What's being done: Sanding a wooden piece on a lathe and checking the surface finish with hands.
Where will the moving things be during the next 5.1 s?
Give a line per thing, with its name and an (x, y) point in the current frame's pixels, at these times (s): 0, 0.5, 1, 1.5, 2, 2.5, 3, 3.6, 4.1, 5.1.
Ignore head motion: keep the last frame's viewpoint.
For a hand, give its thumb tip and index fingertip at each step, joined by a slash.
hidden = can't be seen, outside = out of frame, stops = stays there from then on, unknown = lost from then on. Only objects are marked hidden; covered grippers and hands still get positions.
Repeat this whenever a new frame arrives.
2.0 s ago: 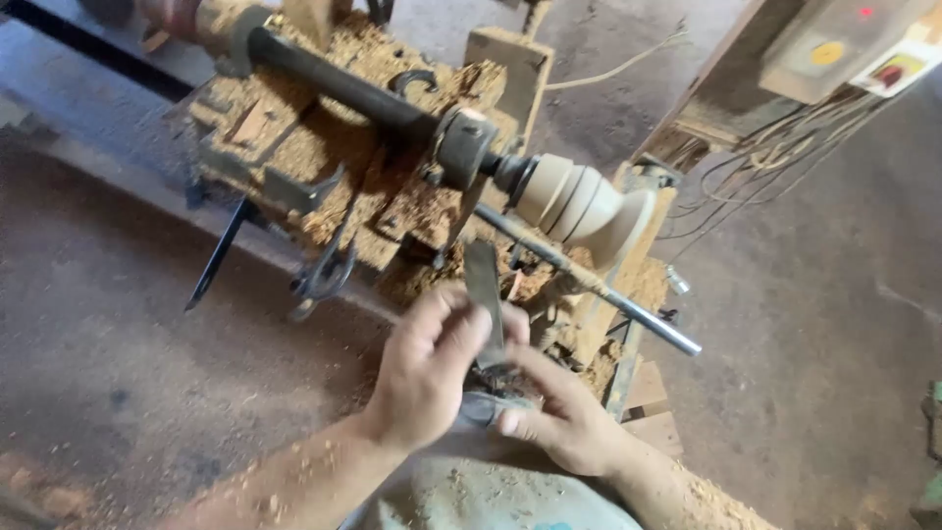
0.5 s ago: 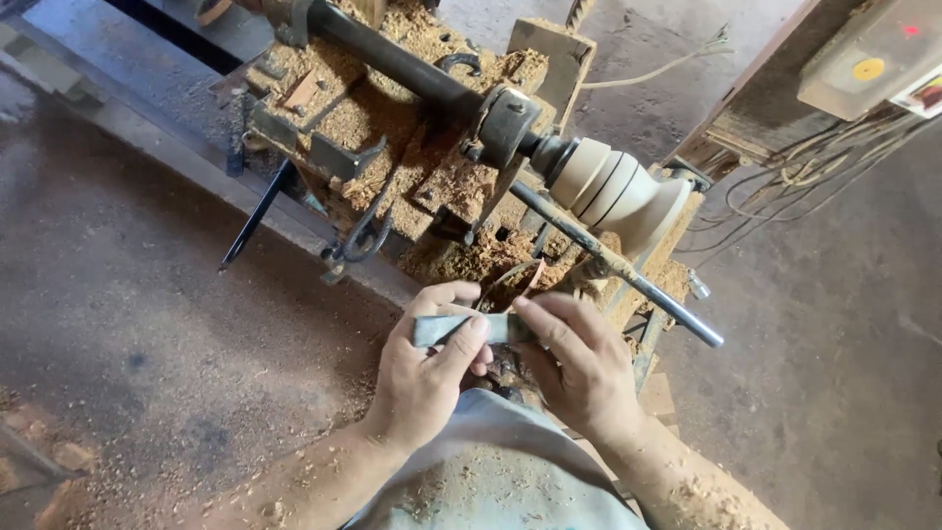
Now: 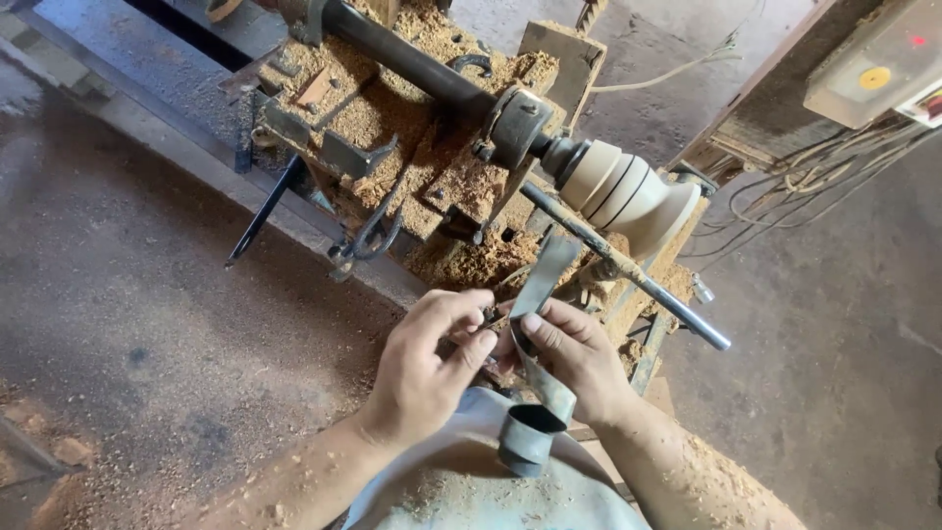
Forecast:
grey sandpaper strip: (536, 353) (508, 309) (486, 306) (482, 314) (468, 322) (474, 306) (480, 304) (482, 336) (466, 323) (436, 330)
left hand: (489, 334)/(489, 299) (499, 392)/(524, 373) (477, 327)/(469, 329) (461, 331)/(460, 332) (462, 341)/(458, 338) (444, 327)/(455, 309) (460, 336)/(469, 327) (479, 348)/(485, 342) (456, 307)/(465, 305) (441, 285)/(459, 290)
right hand: (530, 323)/(506, 322) (505, 319)/(491, 327) (478, 367)/(475, 392) (482, 378)/(476, 403) (482, 380)/(470, 403) (468, 377)/(477, 393) (498, 353)/(484, 317) (474, 360)/(461, 339) (473, 365)/(473, 351) (463, 405)/(461, 386)

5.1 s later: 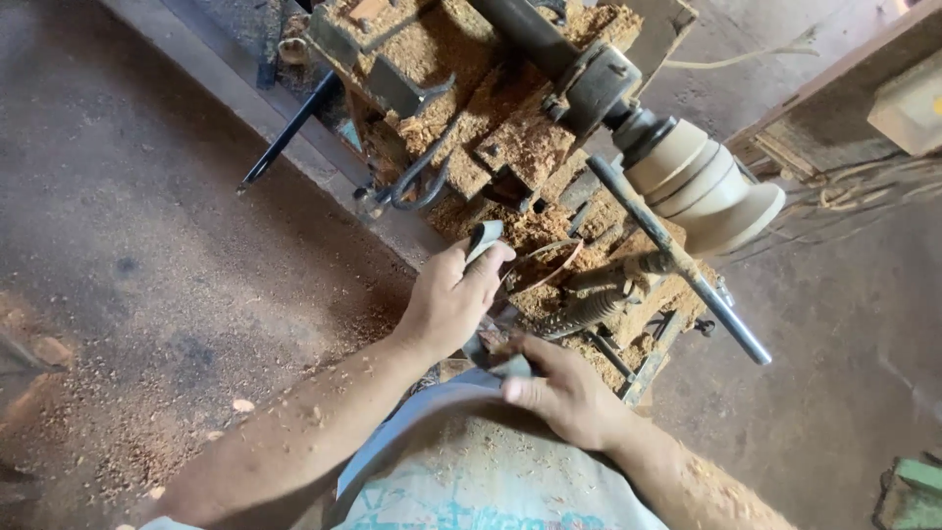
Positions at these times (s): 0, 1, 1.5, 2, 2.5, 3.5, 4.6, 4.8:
grey sandpaper strip: (483, 302) (548, 354) (545, 331) (534, 331) (596, 331) (764, 148) stops
left hand: (497, 254)/(513, 262) (561, 381)/(519, 433) (543, 351)/(524, 389) (506, 278)/(545, 319) (573, 332)/(574, 347) (732, 186)/(762, 168) (717, 185)/(750, 166) (722, 188)/(762, 167)
right hand: (510, 390)/(494, 362) (572, 314)/(579, 297) (557, 345)/(543, 330) (570, 307)/(561, 316) (622, 381)/(611, 306) (767, 156)/(785, 161) (755, 152)/(769, 158) (763, 155)/(783, 161)

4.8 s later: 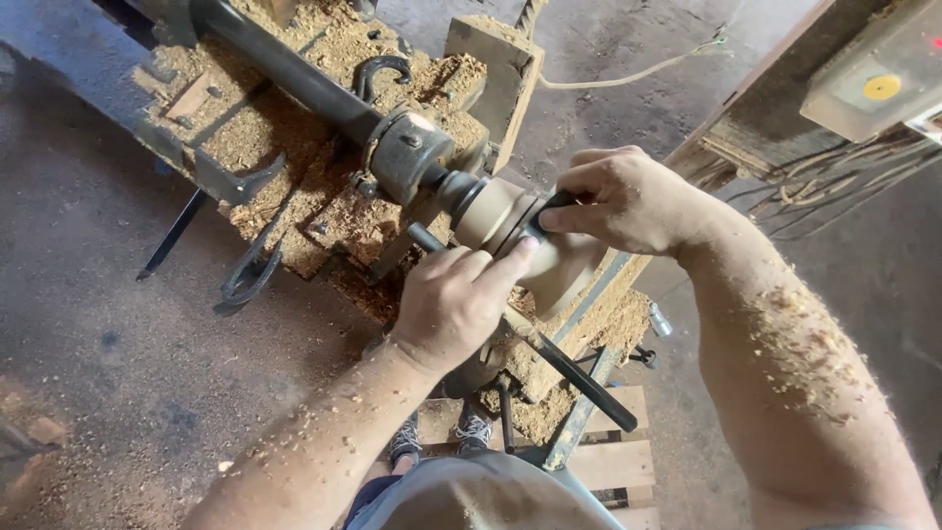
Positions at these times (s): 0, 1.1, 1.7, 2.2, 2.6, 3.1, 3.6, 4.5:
grey sandpaper strip: (537, 221) (514, 231) (527, 228) (549, 235) (523, 221) (528, 218) (560, 237) (532, 221)
left hand: (511, 262)/(536, 240) (487, 265)/(510, 244) (500, 266)/(521, 241) (519, 275)/(546, 254) (500, 261)/(519, 228) (501, 258)/(524, 227) (521, 286)/(560, 251) (488, 267)/(522, 233)
right hand: (542, 223)/(571, 225) (520, 222)/(556, 225) (534, 234)/(552, 211) (556, 238)/(556, 224) (539, 227)/(535, 215) (549, 215)/(541, 206) (576, 231)/(571, 222) (546, 222)/(539, 214)

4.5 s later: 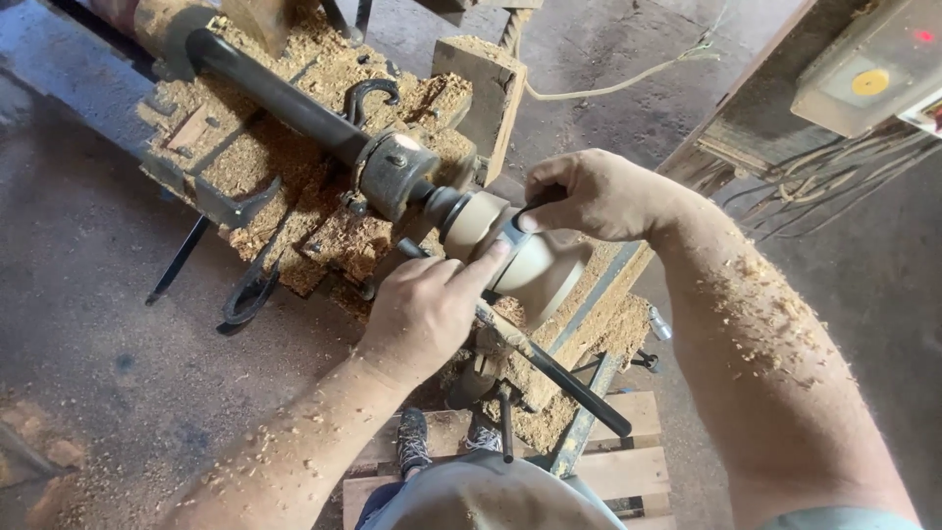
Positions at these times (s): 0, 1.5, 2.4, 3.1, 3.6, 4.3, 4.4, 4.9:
grey sandpaper strip: (514, 231) (533, 242) (492, 226) (487, 239) (482, 236) (457, 213) (457, 217) (467, 214)
left hand: (473, 277)/(503, 243) (503, 295)/(533, 258) (483, 280)/(485, 245) (465, 281)/(481, 238) (463, 285)/(482, 232) (459, 267)/(458, 224) (455, 272)/(462, 231) (441, 257)/(460, 224)
right hand: (527, 231)/(521, 224) (540, 237)/(540, 227) (501, 230)/(498, 198) (504, 245)/(485, 224) (490, 246)/(476, 223) (468, 201)/(490, 193) (468, 205)/(489, 194) (473, 196)/(499, 191)

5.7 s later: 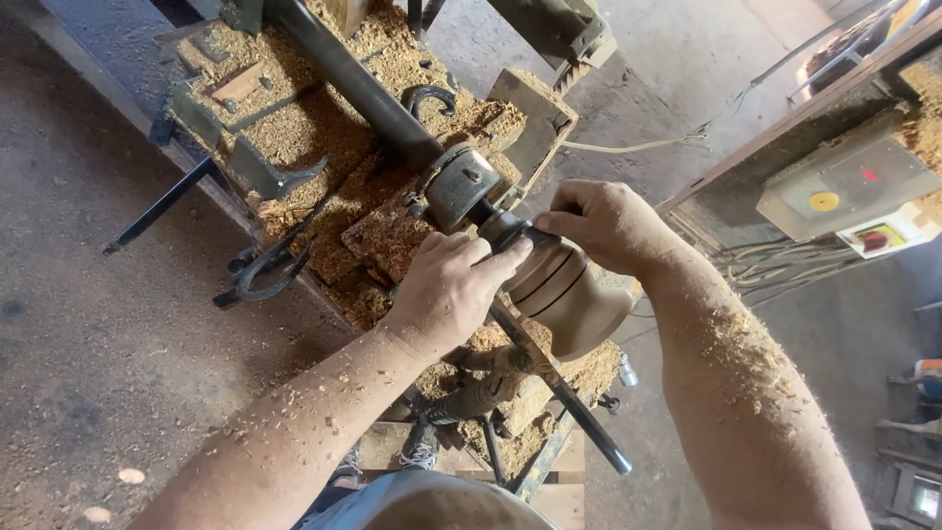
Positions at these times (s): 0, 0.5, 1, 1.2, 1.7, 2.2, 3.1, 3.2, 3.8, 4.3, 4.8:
grey sandpaper strip: (534, 237) (535, 241) (540, 239) (549, 239) (549, 239) (551, 241) (556, 233) (554, 230) stops
left hand: (505, 270)/(529, 246) (508, 272)/(534, 247) (514, 280)/(544, 256) (521, 281)/(547, 252) (522, 291)/(547, 255) (518, 282)/(544, 254) (522, 278)/(559, 242) (518, 275)/(557, 242) (515, 274)/(551, 241) (513, 276)/(547, 241) (508, 274)/(543, 244)
right hand: (539, 219)/(558, 223) (542, 222)/(563, 229) (546, 218)/(563, 227) (548, 220)/(564, 228) (555, 228)/(563, 233) (555, 227)/(561, 234) (559, 226)/(556, 229) (555, 224)/(553, 228) (549, 223)/(549, 228) stops

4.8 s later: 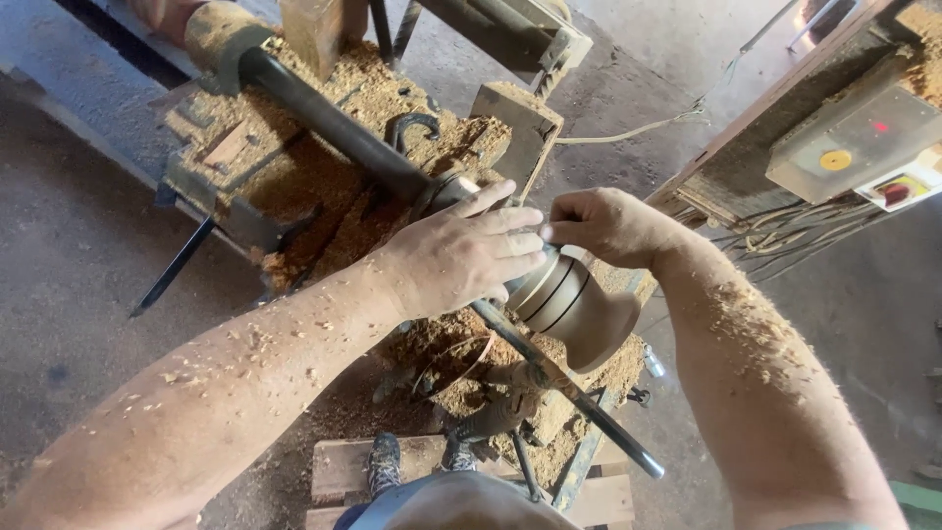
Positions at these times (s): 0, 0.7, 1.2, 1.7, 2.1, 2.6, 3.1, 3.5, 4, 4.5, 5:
grey sandpaper strip: (543, 246) (476, 375) (520, 283) (529, 283) (517, 289) (513, 290) (507, 286) (487, 286) (463, 346) (456, 358) (504, 287)
left hand: (509, 296)/(540, 261) (472, 395)/(485, 343) (529, 300)/(525, 278) (530, 300)/(537, 280) (518, 313)/(530, 287) (496, 313)/(530, 284) (482, 303)/(520, 286) (462, 294)/(503, 280) (425, 392)/(441, 355) (440, 393)/(461, 348) (468, 308)/(500, 267)
right hand: (543, 236)/(556, 240) (458, 477)/(481, 473) (502, 454)/(513, 450) (508, 418)/(516, 409) (494, 403)/(501, 371) (483, 398)/(515, 325) (488, 373)/(520, 286) (482, 356)/(510, 272) (471, 364)/(460, 371) (492, 341)/(488, 340) (520, 270)/(533, 259)

